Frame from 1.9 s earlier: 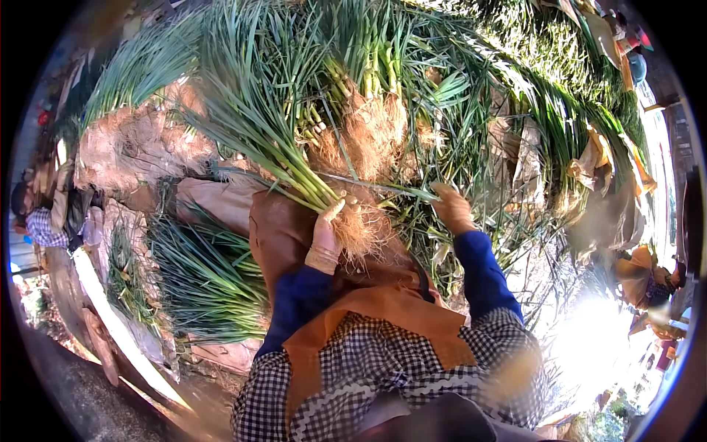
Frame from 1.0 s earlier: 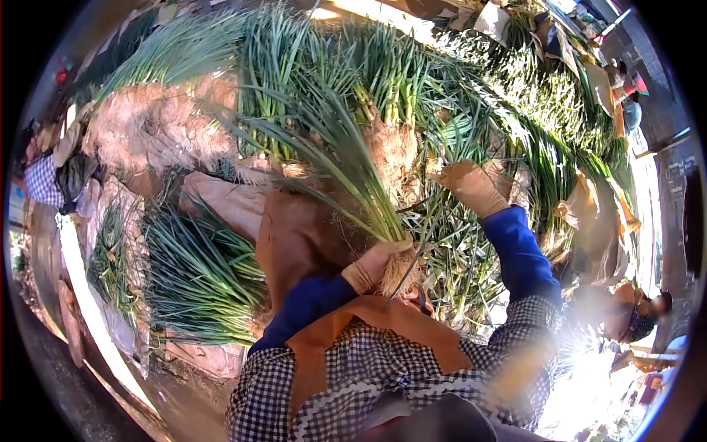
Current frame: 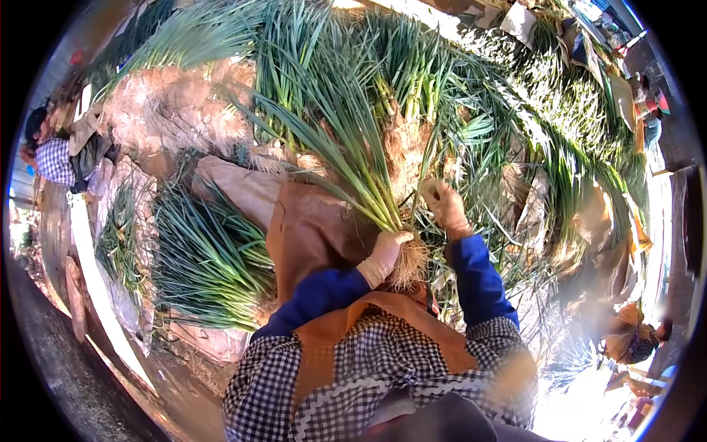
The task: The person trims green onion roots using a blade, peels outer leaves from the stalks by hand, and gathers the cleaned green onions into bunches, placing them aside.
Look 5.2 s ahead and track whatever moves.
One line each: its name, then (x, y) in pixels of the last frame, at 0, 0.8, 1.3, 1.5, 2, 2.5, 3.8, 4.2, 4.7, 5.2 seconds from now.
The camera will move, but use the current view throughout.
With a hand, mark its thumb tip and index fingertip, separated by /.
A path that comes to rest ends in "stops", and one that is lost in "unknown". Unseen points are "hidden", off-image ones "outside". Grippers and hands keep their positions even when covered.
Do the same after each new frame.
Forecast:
thick bunch of green onions: (356, 175) (355, 172) (315, 142) (324, 142) (350, 168) (352, 169) (337, 171) (324, 163) (324, 159) (325, 152)
left hand: (408, 232)/(413, 231) (399, 228)/(409, 221) (373, 193)/(374, 176) (382, 197)/(385, 183) (412, 230)/(417, 232) (398, 221)/(409, 217) (387, 225)/(397, 226) (362, 202)/(373, 192) (367, 224)/(382, 198) (379, 210)/(385, 196)
right hand: (421, 193)/(423, 184) (499, 268)/(501, 269) (419, 109)/(425, 109) (433, 122)/(431, 124) (424, 182)/(430, 189) (449, 221)/(454, 212) (420, 203)/(410, 220) (487, 263)/(493, 263) (417, 146)/(418, 140) (417, 151)/(427, 149)

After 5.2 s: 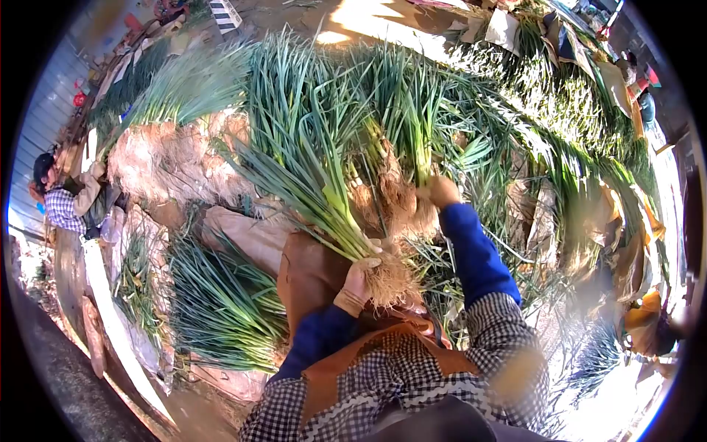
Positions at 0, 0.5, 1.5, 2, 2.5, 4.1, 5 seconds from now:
thick bunch of green onions: (320, 208) (349, 225) (347, 222) (344, 219) (349, 217) (361, 228) (352, 230)
left hand: (379, 260)/(384, 244) (405, 275)/(414, 270) (389, 272)/(401, 263) (385, 265)/(398, 257) (406, 268)/(407, 263) (400, 283)/(411, 275) (398, 277)/(409, 269)
right hand: (415, 191)/(425, 186) (410, 236)/(418, 230) (414, 229)/(410, 228) (449, 285)/(455, 284) (397, 213)/(411, 214) (427, 251)/(418, 244) (414, 270)/(416, 257)

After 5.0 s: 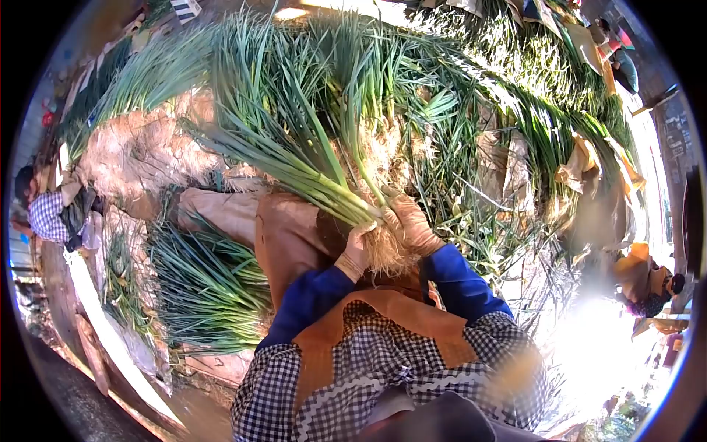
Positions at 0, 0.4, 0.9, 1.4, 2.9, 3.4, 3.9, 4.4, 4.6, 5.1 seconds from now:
thick bunch of green onions: (320, 182) (313, 181) (324, 171) (286, 191) (232, 339) (223, 324) stops
single thin green onion: hidden hidden hidden hidden (253, 274) (254, 272) (126, 319) hidden hidden hidden
left hand: (371, 222)/(382, 214) (359, 232)/(379, 218) (348, 234)/(359, 225) (263, 239)/(253, 219) (265, 342)/(270, 338) (240, 309)/(231, 300) (128, 314)/(128, 312) (220, 309)/(202, 315) (235, 286)/(218, 284) (406, 197)/(411, 189)
right hand: (386, 211)/(386, 199) (394, 214)/(388, 207) (389, 211)/(388, 204) (344, 249)/(321, 231) (351, 230)/(354, 235) (367, 221)/(369, 229) (388, 215)/(387, 222) (434, 194)/(429, 196) (417, 138)/(421, 132) (452, 147)/(457, 146)

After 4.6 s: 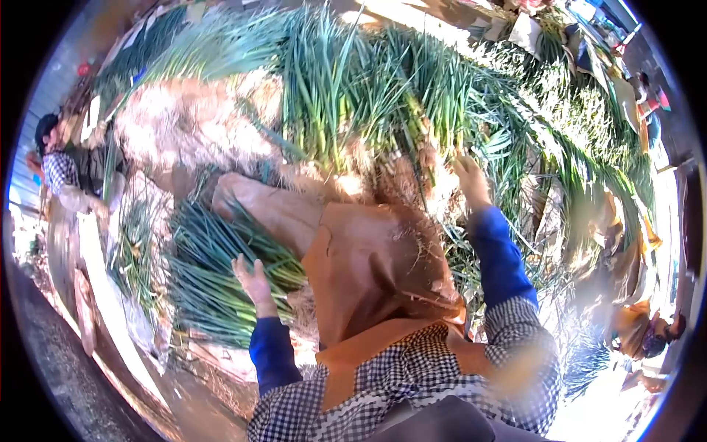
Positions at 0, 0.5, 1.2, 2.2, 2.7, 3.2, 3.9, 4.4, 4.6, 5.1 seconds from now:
small bunch of green onions: hidden (467, 131) (437, 177) (440, 182) (434, 185) (444, 167) (438, 186) stops
left hand: (259, 262)/(242, 255) (434, 208)/(440, 203) (452, 237)/(454, 236) (457, 241)/(467, 247) (452, 247)/(452, 244) (461, 245)/(466, 242) (453, 244)/(456, 244) (460, 244)/(459, 240) (453, 240)/(461, 241) (453, 241)/(460, 241)
right hand: (453, 163)/(457, 160) (482, 174)/(486, 175) (465, 235)/(470, 243) (457, 211)/(445, 215) (513, 261)/(515, 265) (453, 207)/(446, 208) (501, 257)/(495, 262) (449, 208)/(455, 210) (463, 207)/(458, 213) (472, 196)/(465, 203)

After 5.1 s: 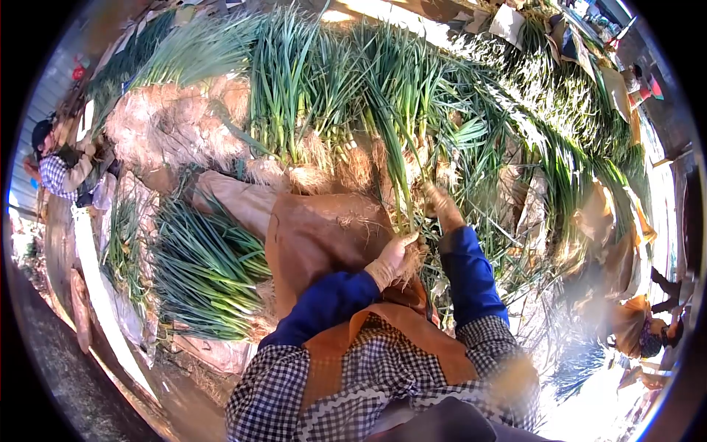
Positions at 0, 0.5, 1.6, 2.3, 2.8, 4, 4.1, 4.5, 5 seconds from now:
small bunch of green onions: (397, 171) (392, 166) (372, 146) (382, 170) (378, 169) (379, 173) (378, 174) (382, 180) (384, 177)
left hand: (412, 231)/(420, 231) (409, 228)/(417, 228) (396, 202)/(403, 209) (412, 229)/(424, 233) (416, 233)/(419, 233) (400, 223)/(408, 220) (399, 220)/(408, 218) (405, 225)/(411, 222) (408, 223)/(412, 221)
right hand: (432, 185)/(425, 192) (496, 276)/(500, 274) (430, 175)/(434, 166) (422, 187)/(420, 190) (429, 190)/(431, 190) (407, 188)/(399, 195) (415, 208)/(406, 209) (431, 197)/(434, 201) (410, 246)/(418, 257)

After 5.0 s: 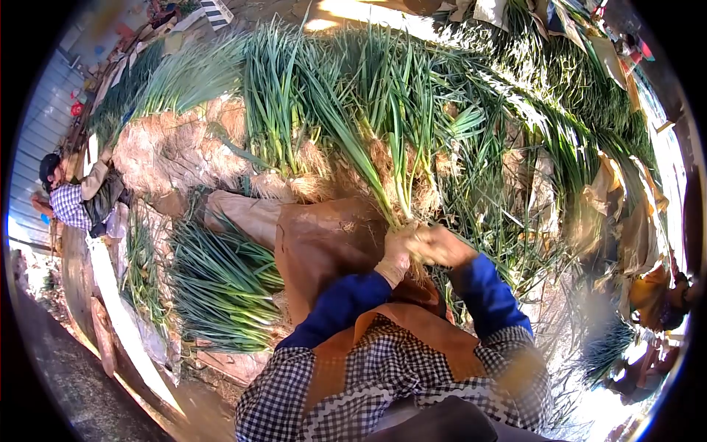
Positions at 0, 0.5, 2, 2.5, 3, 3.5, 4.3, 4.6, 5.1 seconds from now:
small bunch of green onions: (381, 179) (379, 172) (380, 173) (372, 167) (389, 178) (389, 176) (388, 170) (384, 175) (387, 176)
left hand: (411, 221)/(415, 220) (401, 217)/(412, 218) (398, 218)/(407, 218) (400, 219)/(408, 216) (425, 226)/(430, 228) (411, 228)/(416, 224) (403, 218)/(412, 218) (396, 225)/(408, 225) (400, 225)/(411, 220)
right hand: (412, 245)/(422, 255) (411, 180)/(404, 186) (412, 208)/(404, 201) (422, 176)/(435, 170) (421, 201)/(416, 198) (480, 226)/(489, 229) (459, 232)/(465, 236) (416, 184)/(411, 187) (421, 200)/(414, 196)

